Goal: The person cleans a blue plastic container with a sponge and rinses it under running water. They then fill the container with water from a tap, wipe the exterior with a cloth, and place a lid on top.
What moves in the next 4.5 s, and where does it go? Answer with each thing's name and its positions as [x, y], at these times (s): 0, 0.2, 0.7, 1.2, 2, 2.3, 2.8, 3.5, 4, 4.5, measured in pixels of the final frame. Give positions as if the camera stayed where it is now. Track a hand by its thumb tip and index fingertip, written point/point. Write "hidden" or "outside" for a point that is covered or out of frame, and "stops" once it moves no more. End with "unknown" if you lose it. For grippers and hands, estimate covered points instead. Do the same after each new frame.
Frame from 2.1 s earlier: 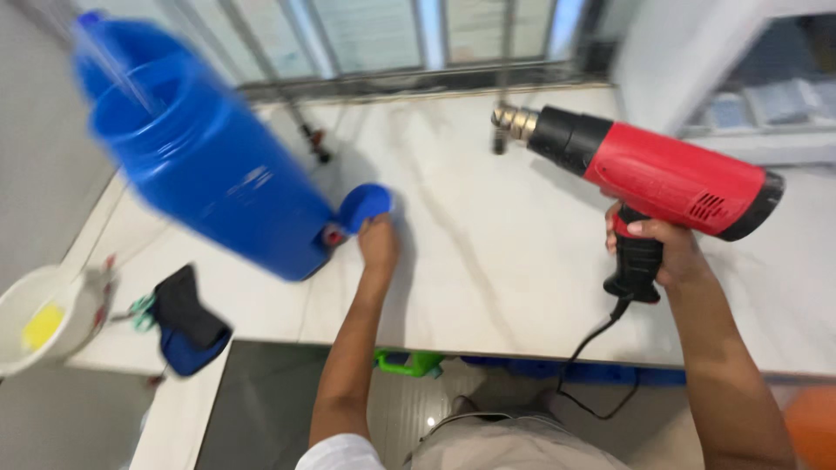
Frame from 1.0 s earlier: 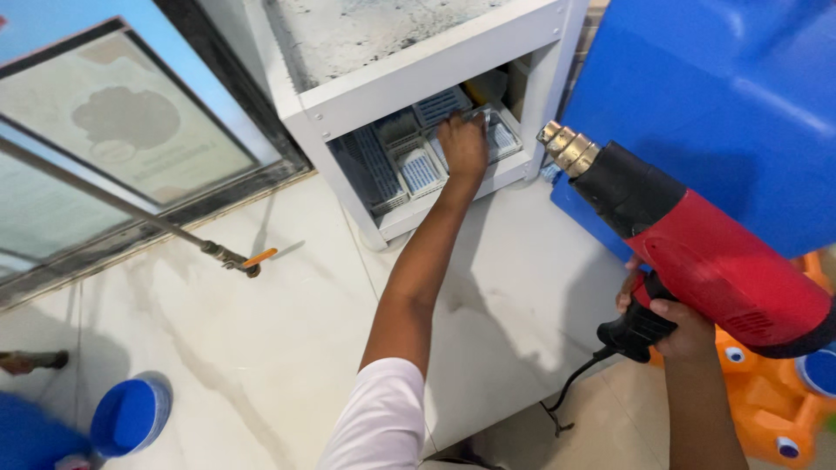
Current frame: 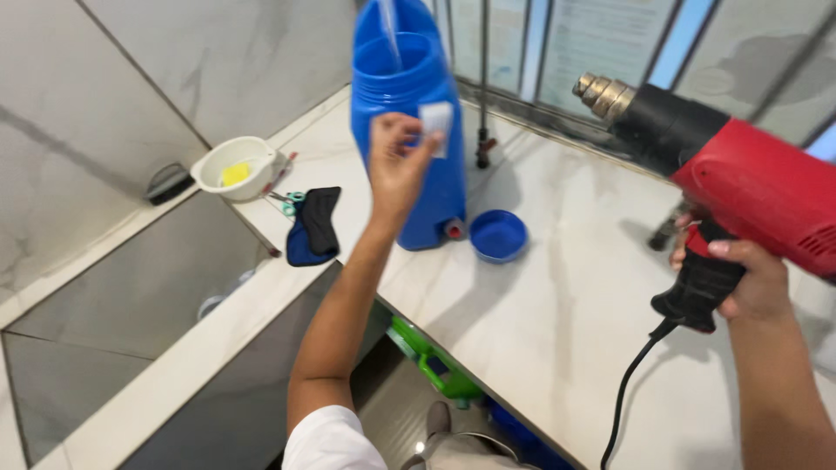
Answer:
red and black heat gun: [745, 176] [662, 95] outside outside outside outside outside [700, 52] outside hidden
small printed plastic seal: [435, 128] [314, 55] outside outside outside outside outside outside outside hidden
left hand: [434, 135]/[426, 131] [333, 68]/[328, 69] outside outside/[420, 3] [426, 10]/outside [426, 10]/outside outside [350, 101]/[359, 77] [773, 230]/[782, 216] [435, 106]/[442, 95]
right hand: [720, 252]/[700, 215] [654, 176]/[638, 153] [577, 60]/[565, 41] [567, 46]/[556, 34] [542, 20]/[541, 26] [532, 12]/[533, 17] [524, 10]/[526, 14] [693, 132]/[693, 109] outside unknown

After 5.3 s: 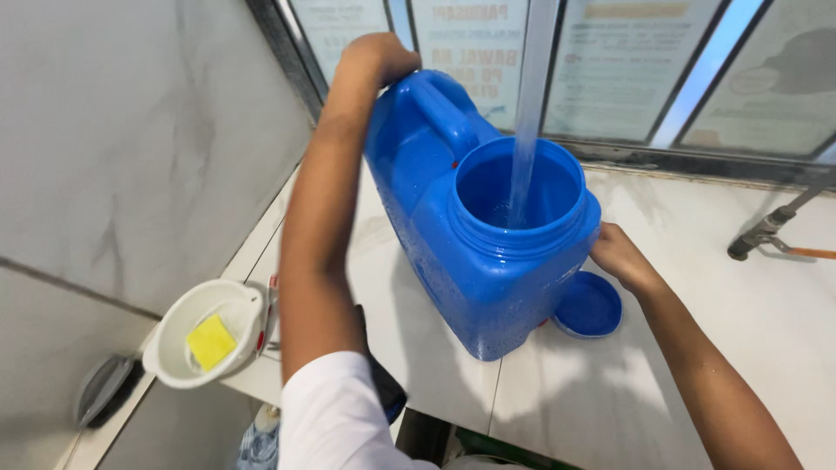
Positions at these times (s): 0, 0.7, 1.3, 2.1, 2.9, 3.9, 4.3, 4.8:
black and blue cloth: [381, 379] [381, 379] [355, 361] outside outside [443, 469] [556, 454] [621, 423]
left hand: [417, 63]/[399, 72] [351, 172]/[343, 160] [341, 331]/[333, 330] outside/[200, 457] [236, 457]/[224, 464] [372, 388]/[392, 354] [542, 387]/[533, 347] [564, 361]/[559, 319]
right hand: [575, 233]/[566, 232] [569, 242]/[567, 224] [547, 307]/[541, 307] outside [164, 462]/[196, 463] [493, 335]/[487, 330] [538, 442]/[523, 408] [638, 370]/[588, 346]

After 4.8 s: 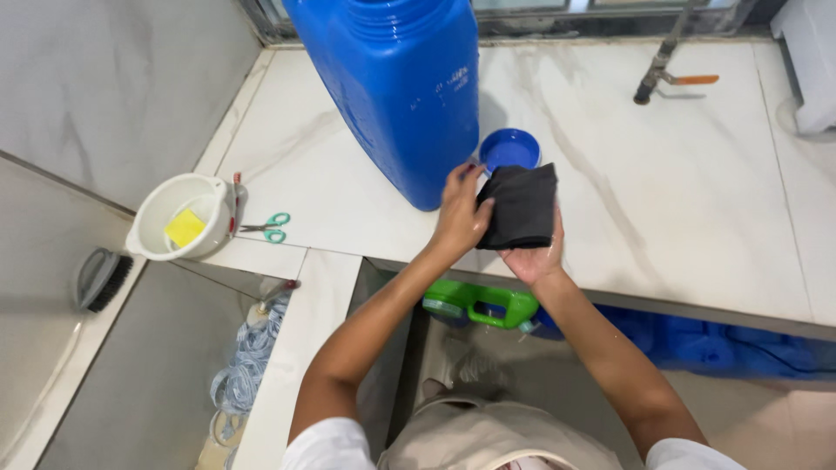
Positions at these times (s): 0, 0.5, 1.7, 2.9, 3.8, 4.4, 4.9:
black and blue cloth: [519, 206] [425, 170] outside [389, 93] [324, 4] [328, 90] outside
left hand: [491, 195]/[484, 158] [359, 186]/[360, 160] [370, 162]/[337, 129] [372, 162]/[355, 117] [349, 24]/[356, 3] [336, 105]/[329, 86] [310, 2]/outside
right hand: [551, 195]/[512, 184] [403, 182]/[427, 148] outside [359, 151]/[372, 95] [495, 67]/[499, 35] [499, 74]/[508, 41] [500, 74]/[507, 40]

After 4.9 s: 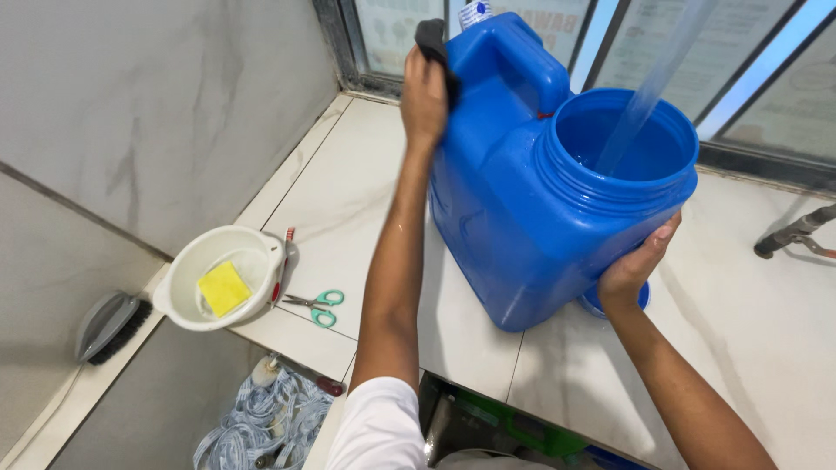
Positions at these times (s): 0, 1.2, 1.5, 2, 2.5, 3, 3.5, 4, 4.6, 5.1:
round blue lid: [630, 298] [630, 298] [630, 298] [630, 298] [602, 281] [607, 348] [426, 320] [417, 295] [431, 302] [389, 355]
black and blue cloth: [436, 55] [423, 191] [498, 302] [606, 315] [791, 355] [628, 221] [559, 212] [592, 289] [617, 353] [661, 363]
left hand: [430, 77]/[429, 60] [424, 197]/[427, 183] [505, 301]/[468, 273] [599, 349]/[594, 308] [617, 309]/[575, 253] [592, 391]/[561, 311] [427, 346]/[368, 309] [406, 319]/[356, 287] [419, 321]/[381, 278] [376, 374]/[350, 320]
right hand: [670, 231]/[670, 184] [676, 240]/[670, 196] [649, 227]/[655, 186] [628, 324]/[584, 297] [772, 331]/[784, 320] [584, 225]/[589, 208] [495, 221]/[493, 191] [567, 305]/[559, 282] [584, 370]/[582, 341] [611, 362]/[628, 338]

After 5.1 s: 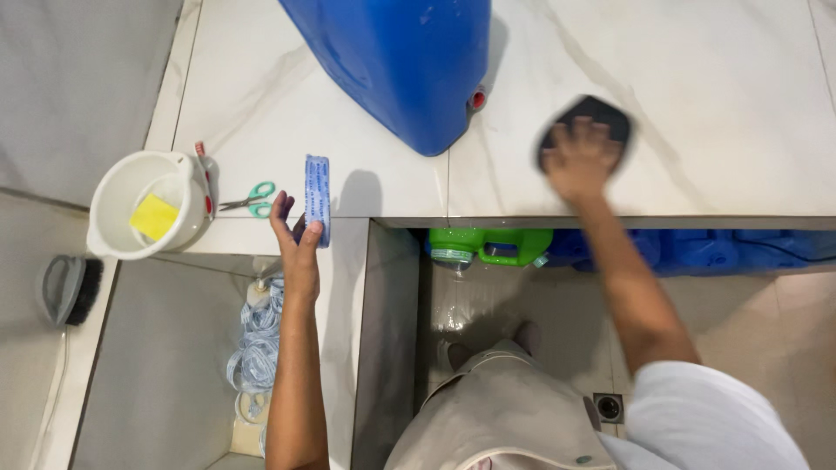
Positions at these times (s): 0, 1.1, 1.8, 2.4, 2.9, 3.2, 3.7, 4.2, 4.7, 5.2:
round blue lid: [316, 200] [278, 212] [187, 326] [311, 171] [334, 115] [323, 101] [292, 67] outside outside outside
black and blue cloth: [585, 136] [434, 197] [304, 162] [511, 159] [539, 40] [519, 4] outside stops
left hand: [316, 225]/[280, 195] [282, 245]/[249, 216] [211, 348]/[177, 332] [328, 203]/[270, 173] [352, 157]/[261, 117] [337, 149]/[217, 109] [309, 114]/[146, 88] outside outside outside
right hand: [547, 158]/[558, 130] [440, 231]/[413, 206] [302, 191]/[292, 159] [492, 182]/[483, 146] [512, 68]/[510, 33] [480, 33]/outside outside outside outside [423, 9]/outside

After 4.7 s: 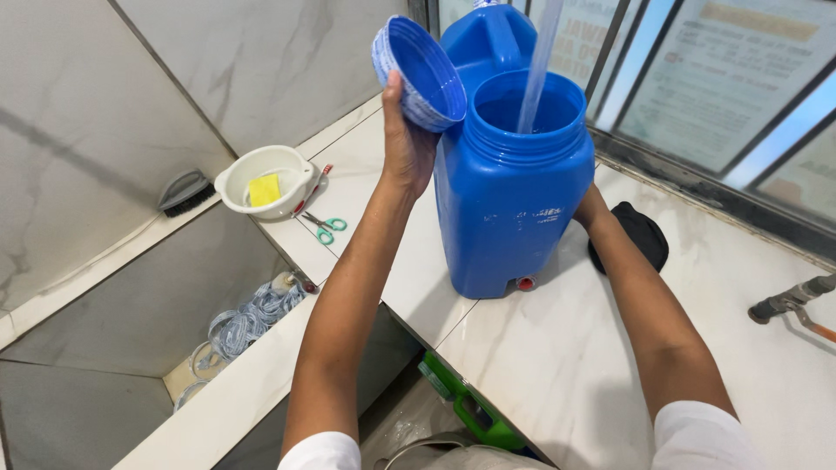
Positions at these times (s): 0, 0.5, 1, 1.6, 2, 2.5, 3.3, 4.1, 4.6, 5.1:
round blue lid: [419, 73] [457, 38] [446, 50] [445, 64] [445, 68] [443, 61] [437, 67] [434, 66] [435, 71] [440, 69]
left hand: [391, 84]/[419, 68] [450, 65]/[439, 40] [445, 77]/[435, 44] [441, 85]/[432, 50] [439, 89]/[431, 54] [437, 86]/[431, 51] [429, 88]/[435, 56] [424, 87]/[428, 57] [424, 92]/[428, 59] [430, 88]/[441, 58]
right hand: [535, 184]/[535, 167] [550, 196]/[559, 174] [554, 200]/[569, 174] [557, 199]/[569, 175] [549, 192]/[557, 171] [545, 190]/[563, 156] [556, 188]/[566, 159] [600, 237]/[584, 192] [586, 212]/[569, 185] [548, 191]/[570, 154]

